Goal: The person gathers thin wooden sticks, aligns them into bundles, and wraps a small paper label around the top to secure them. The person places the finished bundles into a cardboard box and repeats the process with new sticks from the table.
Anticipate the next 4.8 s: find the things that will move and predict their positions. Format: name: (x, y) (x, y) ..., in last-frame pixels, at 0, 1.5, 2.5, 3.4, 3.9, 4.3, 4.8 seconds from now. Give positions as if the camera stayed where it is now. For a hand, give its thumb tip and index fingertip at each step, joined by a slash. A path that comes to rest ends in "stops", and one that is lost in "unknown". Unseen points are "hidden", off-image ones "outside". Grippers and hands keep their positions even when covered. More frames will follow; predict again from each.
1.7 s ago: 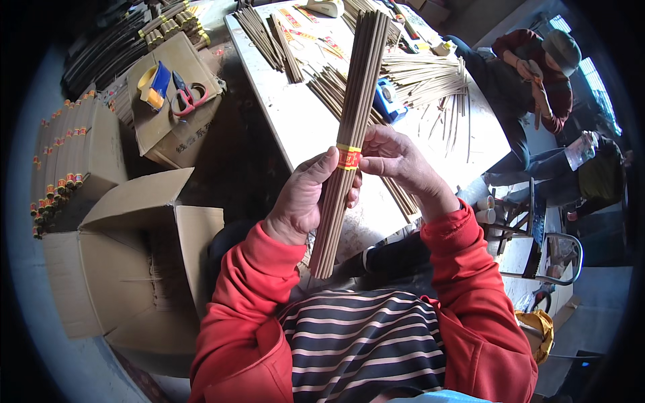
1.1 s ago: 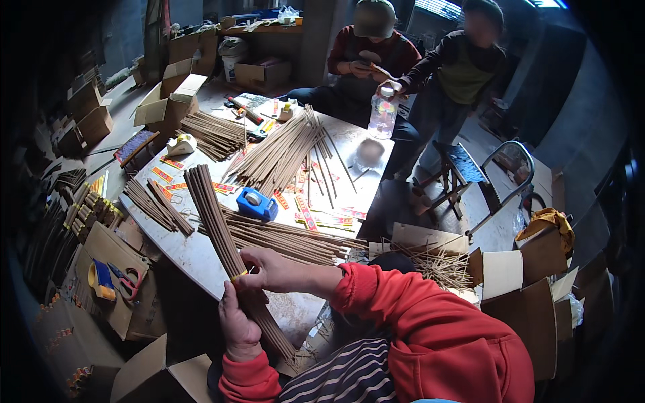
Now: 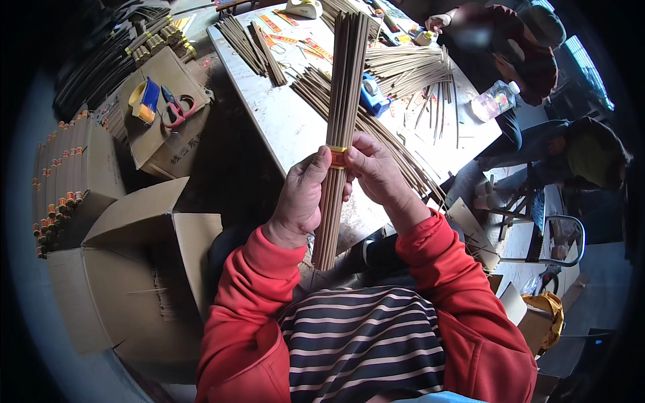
bundle of thin wooden sticks: (340, 146) (378, 134) (387, 254) (394, 258) (407, 261) (392, 231) (402, 234)
left hand: (319, 148)/(344, 157) (434, 190)/(371, 77) (395, 145)/(373, 57) (466, 180)/(399, 70) (502, 202)/(458, 59) (454, 173)/(369, 77) (488, 184)/(419, 50)
right hand: (352, 151)/(336, 150) (361, 179)/(369, 158) (356, 271)/(355, 240) (354, 247)/(364, 220) (357, 264)/(355, 233) (363, 227)/(383, 206) (364, 242)/(370, 208)

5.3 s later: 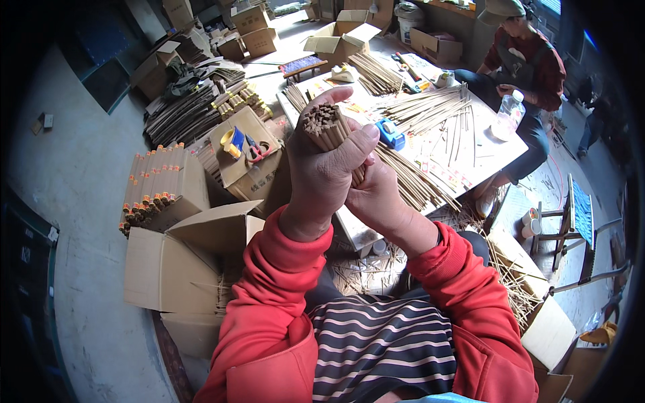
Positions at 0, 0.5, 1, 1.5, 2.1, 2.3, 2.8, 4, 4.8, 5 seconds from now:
bundle of thin wooden sticks: (353, 169) (350, 152) (351, 137) (379, 190) (338, 277) (342, 268) (352, 250) (344, 247) (344, 274) (344, 274)
red and yellow paper label: hidden hidden hidden hidden (422, 157) (422, 157) (422, 157) (395, 189) (377, 230) (377, 231)
left hand: (371, 129)/(350, 97) (365, 116)/(349, 88) (380, 125)/(363, 101) (388, 223)/(391, 212) (381, 261)/(386, 250) (386, 238)/(386, 237) (386, 235)/(386, 232) (374, 231)/(373, 228) (381, 247)/(381, 237) (381, 247)/(382, 238)
right hand: (326, 180)/(336, 149) (321, 165)/(327, 128) (323, 177)/(329, 138) (357, 193)/(371, 170) (371, 214)/(372, 217) (372, 209)/(373, 213) (368, 205)/(371, 212) (398, 190)/(396, 193) (378, 231)/(387, 239) (378, 230)/(387, 240)

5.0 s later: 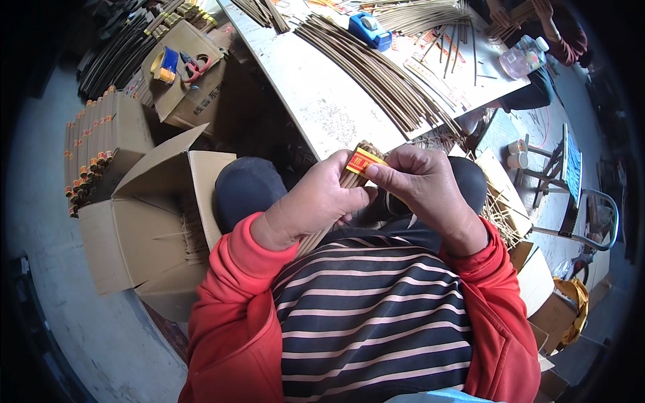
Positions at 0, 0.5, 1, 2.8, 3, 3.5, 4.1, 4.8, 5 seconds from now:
bundle of thin wooden sticks: (322, 228) (326, 222) (331, 217) (377, 170) (388, 173) (405, 190) (408, 210) (395, 202) (397, 199)
red and yellow paper label: (365, 164) (369, 167) (369, 170) (386, 169) (397, 178) (406, 198) (416, 212) (402, 194) (402, 193)
left hand: (373, 190)/(372, 173) (355, 149)/(369, 179) (355, 150)/(372, 178) (383, 166)/(381, 162) (392, 178)/(379, 143) (405, 191)/(393, 152) (422, 199)/(411, 210) (404, 182)/(398, 205) (403, 182)/(398, 202)
right hand: (370, 168)/(380, 179) (372, 172)/(380, 181) (373, 170)/(385, 186) (390, 180)/(393, 187) (400, 187)/(392, 189) (407, 213)/(396, 191) (421, 233)/(406, 201) (405, 205)/(399, 192) (404, 200)/(399, 182)

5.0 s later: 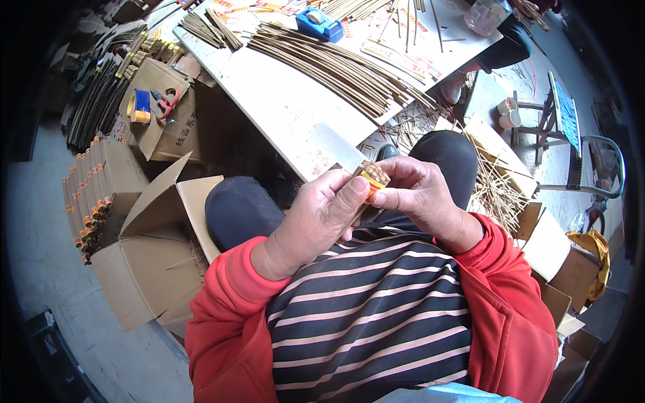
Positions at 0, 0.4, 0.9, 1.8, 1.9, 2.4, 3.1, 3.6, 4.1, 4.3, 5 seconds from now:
bundle of thin wooden sticks: (363, 193) (358, 194) (366, 177) (391, 210) (391, 210) (372, 220) (358, 232) (362, 232) (355, 228) (349, 227) (334, 232)
red and yellow paper label: (371, 185) (366, 186) (374, 176) (403, 205) (403, 204) (393, 197) (397, 206) (402, 213) (398, 210) (388, 208) (370, 201)
left hand: (359, 177)/(368, 196) (353, 173)/(365, 194) (370, 179)/(370, 186) (399, 196)/(398, 223) (399, 195)/(396, 223) (387, 187)/(392, 215) (369, 185)/(401, 200) (372, 193)/(397, 201) (370, 193)/(390, 198) (361, 171)/(392, 193) (347, 173)/(375, 199)
right hand: (369, 194)/(365, 174) (365, 195)/(378, 161) (374, 191)/(378, 191) (410, 228)/(390, 189) (410, 226)/(391, 188) (396, 194)/(381, 185) (408, 212)/(387, 192) (409, 211)/(389, 194) (400, 208)/(383, 192) (403, 211)/(385, 195) (385, 212)/(371, 201)

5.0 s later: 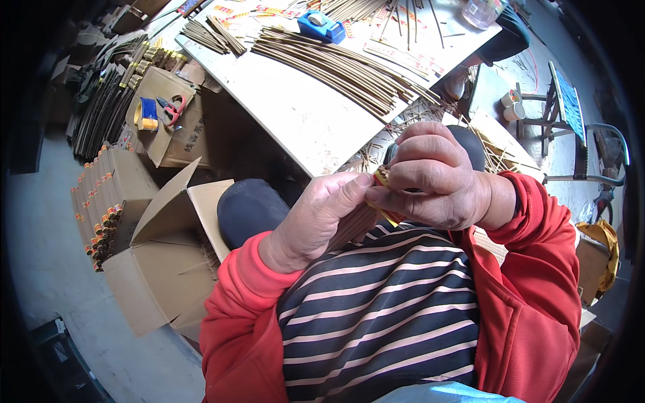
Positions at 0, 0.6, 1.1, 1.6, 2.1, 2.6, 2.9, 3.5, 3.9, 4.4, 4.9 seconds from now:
bundle of thin wooden sticks: (348, 228) (341, 227) (335, 230) (329, 226) (327, 225) (329, 220) (332, 215) (343, 225) (380, 150) (339, 71) (199, 130)
red and yellow paper label: (382, 196) (376, 190) (372, 187) (351, 172) (347, 177) (350, 167) (353, 160) (362, 180) (369, 154) (333, 81) (176, 107)
left hand: (358, 170)/(386, 195) (347, 183)/(377, 191) (343, 169)/(375, 179) (344, 171)/(359, 174) (331, 165)/(365, 175) (332, 155)/(366, 159) (343, 156)/(363, 152) (358, 179)/(374, 186) (382, 171)/(392, 149) (351, 88)/(363, 69) (169, 108)/(191, 94)
right hand: (397, 206)/(383, 196) (394, 203)/(379, 195) (386, 209)/(367, 201) (356, 196)/(367, 178) (361, 187)/(371, 182) (359, 185)/(346, 145) (356, 175)/(355, 146) (369, 197)/(377, 167) (383, 190)/(380, 122) (349, 88)/(347, 53) (334, 16)/(340, 17)

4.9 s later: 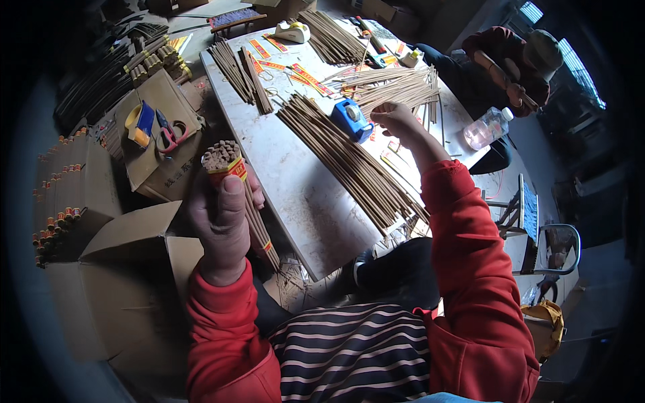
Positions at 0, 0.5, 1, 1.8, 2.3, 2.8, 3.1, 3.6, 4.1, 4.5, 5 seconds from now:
bundle of thin wooden sticks: (252, 217) (246, 202) (255, 206) (254, 218) (260, 230) (263, 234) (268, 231) (275, 231) (281, 239) (280, 238) (284, 229)
red and yellow paper label: (229, 173) (236, 165) (246, 165) (241, 167) (257, 162) (265, 161) (273, 160) (278, 163) (283, 184) (280, 181) (274, 165)
left hand: (230, 178)/(243, 160) (237, 165)/(249, 160) (247, 166)/(260, 160) (243, 169)/(259, 166) (261, 167)/(271, 169) (279, 170)/(279, 165) (287, 168)/(285, 160) (292, 172)/(292, 162) (265, 191)/(304, 182) (255, 190)/(299, 178) (238, 178)/(298, 159)
right hand: (369, 115)/(370, 115) (364, 120)/(365, 121) (370, 128)/(370, 129) (374, 131)/(374, 134) (290, 174)/(287, 164) (282, 164)/(287, 155) (287, 163)/(295, 153) (291, 165)/(306, 150) (300, 194)/(295, 164) (300, 184)/(287, 162) (266, 176)/(278, 144)

